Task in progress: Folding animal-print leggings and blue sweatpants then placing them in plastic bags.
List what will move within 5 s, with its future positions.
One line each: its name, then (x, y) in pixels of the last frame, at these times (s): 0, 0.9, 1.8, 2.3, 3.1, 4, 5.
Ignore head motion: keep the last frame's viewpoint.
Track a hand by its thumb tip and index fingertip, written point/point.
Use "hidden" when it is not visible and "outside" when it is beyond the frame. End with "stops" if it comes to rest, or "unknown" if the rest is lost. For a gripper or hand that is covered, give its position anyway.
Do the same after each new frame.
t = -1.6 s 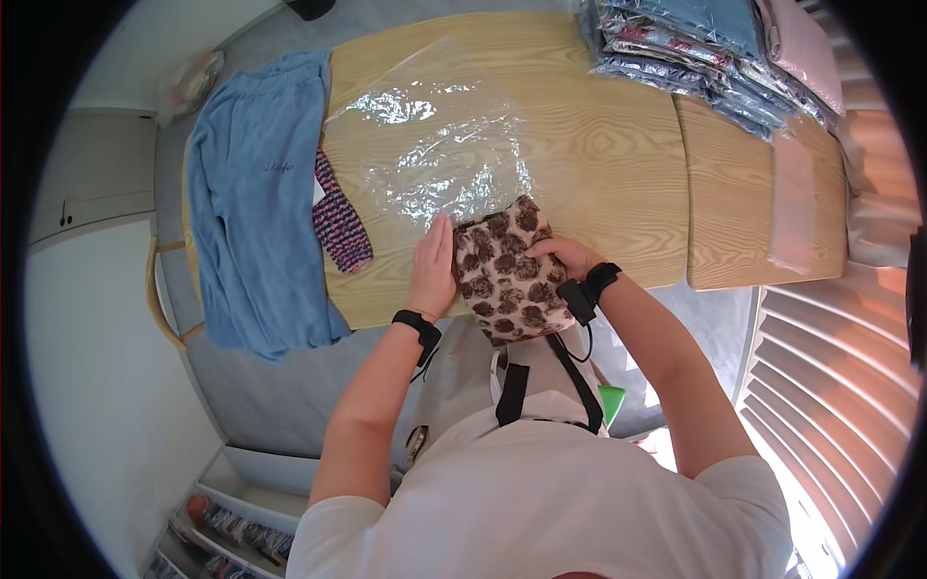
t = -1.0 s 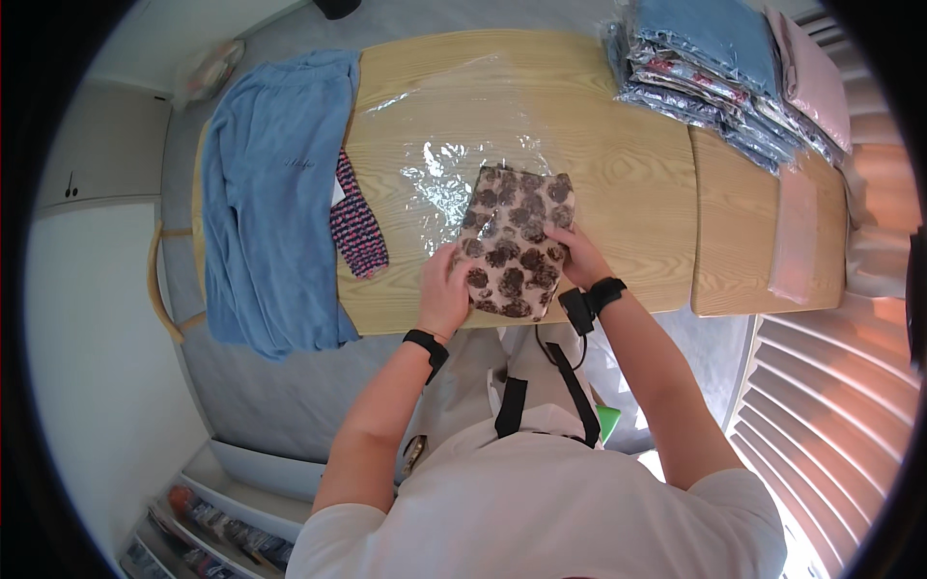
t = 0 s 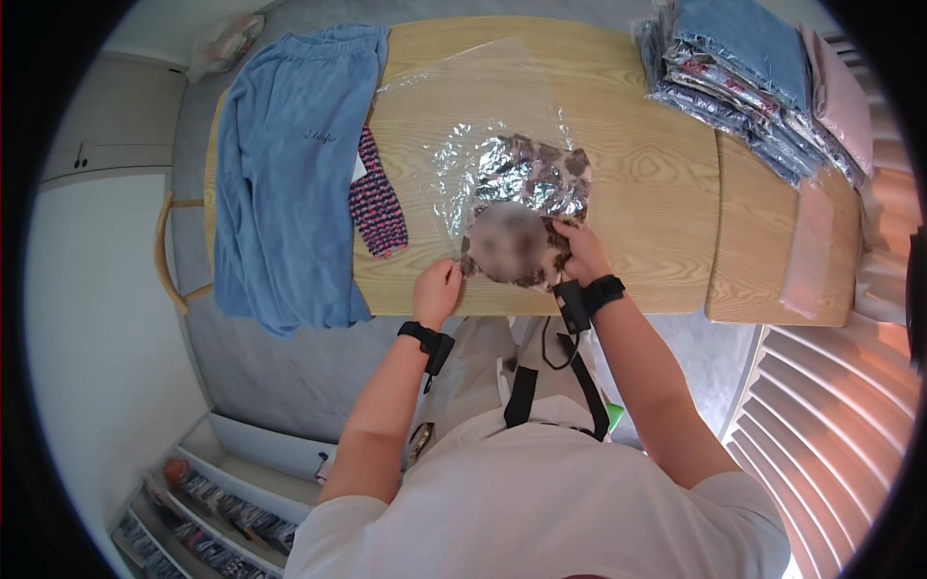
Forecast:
animal-print leggings: (527, 211) (529, 213) (443, 152) (534, 155) (520, 128) (517, 131) (534, 147)
clear plastic bag: (485, 153) (486, 162) (459, 181) (543, 180) (530, 185) (532, 184) (534, 205)
left hand: (459, 266)/(453, 274) (485, 285)/(481, 290) (466, 311)/(462, 316) (482, 305)/(476, 302) (527, 325)/(530, 294) (534, 322)/(533, 293) (449, 236)/(444, 242)
right hand: (552, 221)/(552, 210) (560, 216)/(558, 212) (476, 180)/(467, 176) (562, 199)/(558, 195) (529, 160)/(521, 156) (545, 126)/(557, 102) (635, 232)/(632, 240)

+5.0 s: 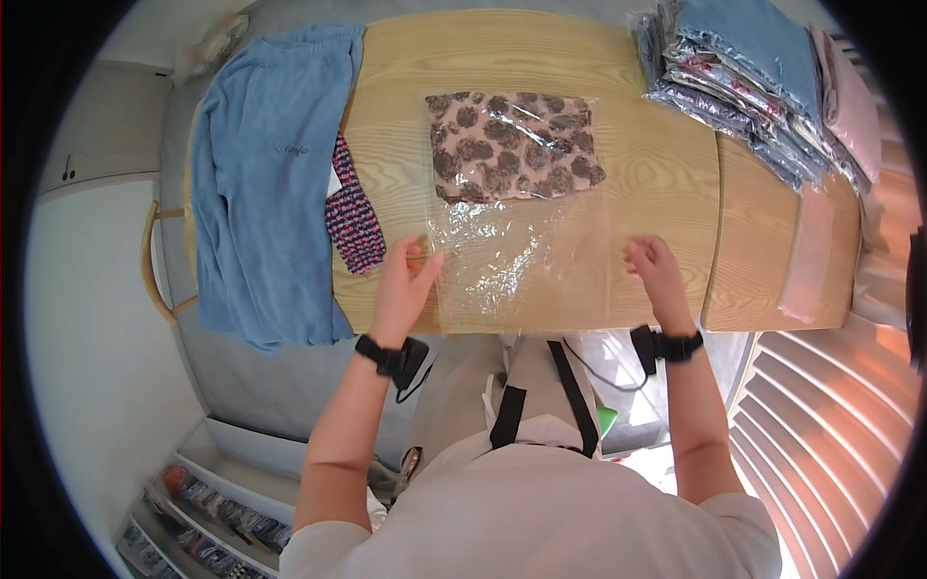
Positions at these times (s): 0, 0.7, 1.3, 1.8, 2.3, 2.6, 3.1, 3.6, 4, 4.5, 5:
animal-print leggings: (513, 146) (513, 146) (520, 181) (507, 204) (512, 219) (507, 218) (498, 215) (488, 208) (492, 193) stops
clear plastic bag: (519, 210) (519, 210) (517, 234) (511, 238) (510, 213) (506, 213) (504, 206) (495, 203) (497, 200) stops
left hand: (431, 254)/(426, 259) (410, 258)/(425, 234) (435, 249)/(446, 231) (425, 272)/(435, 263) (423, 244)/(431, 269) (420, 240)/(428, 268) (419, 242)/(432, 271) (487, 238)/(482, 194) (491, 238)/(484, 189) unknown
right hand: (630, 246)/(626, 254) (616, 256)/(622, 231) (602, 246)/(595, 216) (596, 260)/(583, 242) (598, 233)/(593, 245) (597, 226)/(593, 245) (497, 255)/(497, 228) (507, 224)/(498, 193) (510, 224)/(497, 197) (519, 223)/(506, 195) (525, 226)/(517, 199)

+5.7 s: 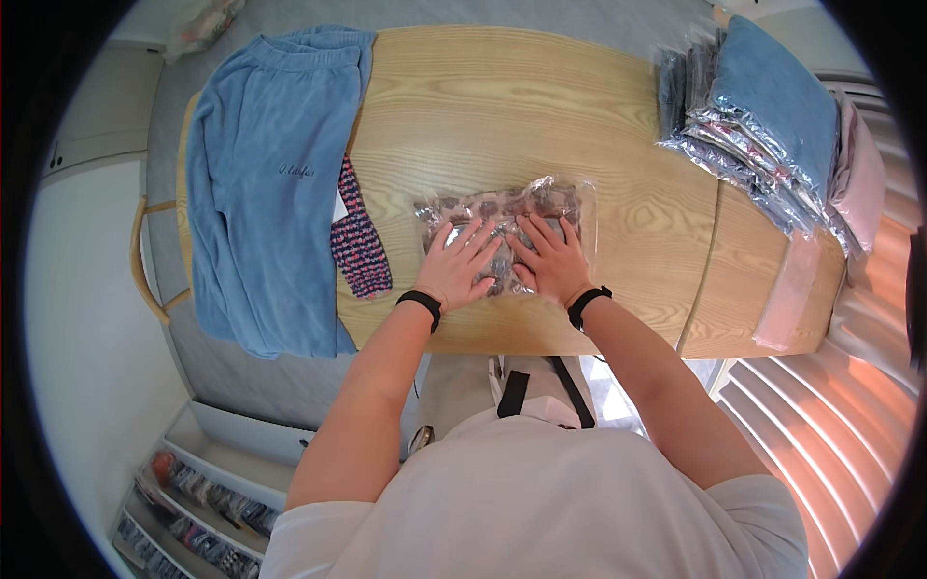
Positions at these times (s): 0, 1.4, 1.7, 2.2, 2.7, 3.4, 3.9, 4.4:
animal-print leggings: (501, 240) (503, 219) (503, 236) (508, 311) (503, 280) (495, 258) (547, 126) (562, 88)
clear plastic bag: (504, 237) (503, 218) (504, 234) (508, 311) (503, 280) (495, 258) (547, 126) (562, 88)
left hand: (489, 281)/(496, 239) (453, 278)/(466, 254) (447, 287)/(454, 266) (439, 256)/(447, 262) (434, 298)/(421, 296) (433, 291)/(424, 272) (478, 155)/(462, 122) (416, 175)/(380, 151)
right hand: (518, 265)/(512, 237) (570, 266)/(568, 244) (571, 283)/(572, 261) (591, 266)/(588, 261) (566, 279)/(575, 266) (562, 289)/(572, 252) (625, 169)/(636, 131) (622, 235)/(616, 229)

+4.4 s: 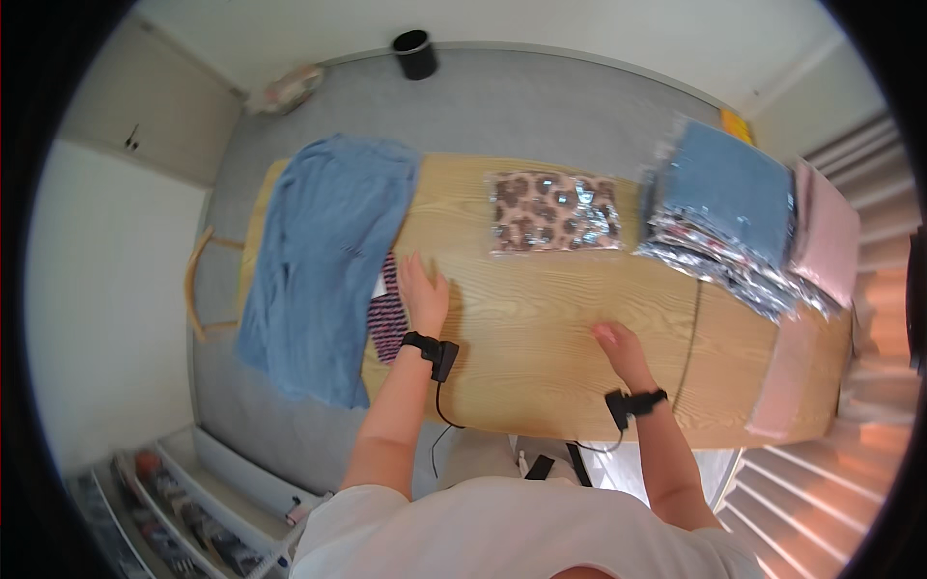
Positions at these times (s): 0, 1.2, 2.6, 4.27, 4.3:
blue sweatpants: (330, 266) (325, 269) (495, 374) (717, 555) (717, 555)
left hand: (438, 276)/(414, 253) (354, 326)/(349, 323) (485, 315)/(461, 274) (733, 541)/(745, 519) (728, 542)/(741, 520)
right hand: (599, 334)/(596, 330) (500, 366)/(496, 358) (544, 416)/(544, 399) (732, 565)/(742, 556) (733, 565)/(743, 556)

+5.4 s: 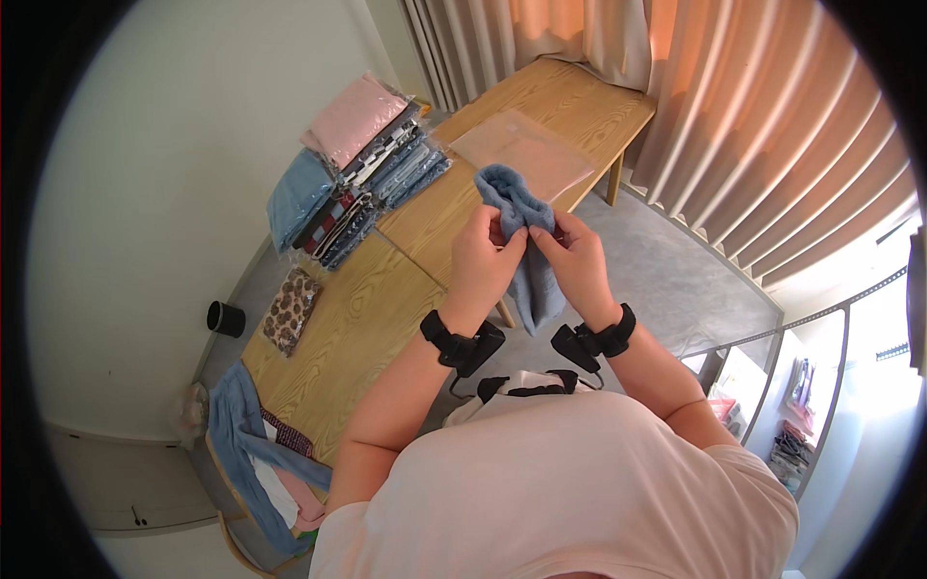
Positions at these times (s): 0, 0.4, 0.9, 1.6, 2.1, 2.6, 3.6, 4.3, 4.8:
blue sweatpants: (527, 246) (521, 250) (516, 291) (495, 273) (389, 310) (335, 376) (332, 485) (393, 387) (370, 354)
left hand: (521, 228)/(508, 221) (517, 233)/(506, 228) (508, 251)/(494, 203) (466, 265)/(462, 207) (266, 251)/(264, 199) (247, 284)/(251, 237) unknown
right hand: (534, 230)/(536, 224) (528, 239)/(533, 223) (530, 263)/(520, 231) (547, 324)/(540, 297) (545, 334)/(546, 325) (521, 393)/(511, 386) (505, 390)/(494, 386) (570, 275)/(573, 262) (468, 207)/(468, 197)

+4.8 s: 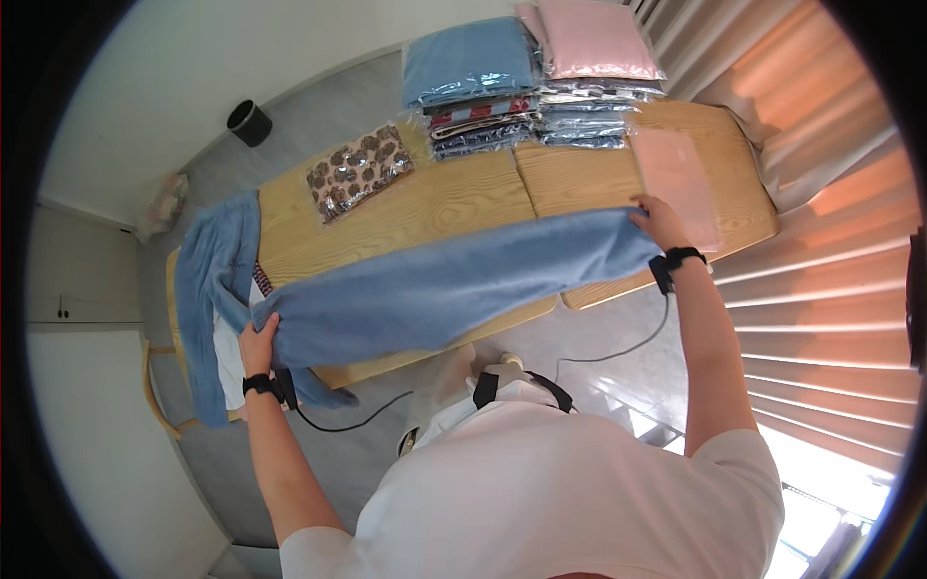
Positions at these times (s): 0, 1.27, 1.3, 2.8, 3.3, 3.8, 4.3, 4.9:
left hand: (274, 317)/(266, 318) (402, 345)/(387, 331) (407, 354)/(390, 338) (307, 326)/(288, 339) (388, 333)/(381, 315) (429, 333)/(428, 321) (417, 312)/(413, 312) (430, 324)/(433, 298)
right hand: (632, 215)/(635, 204) (600, 216)/(600, 220) (598, 217)/(599, 220) (632, 231)/(632, 231) (544, 256)/(534, 241) (466, 326)/(451, 314) (464, 301)/(466, 294) (462, 287)/(471, 287)

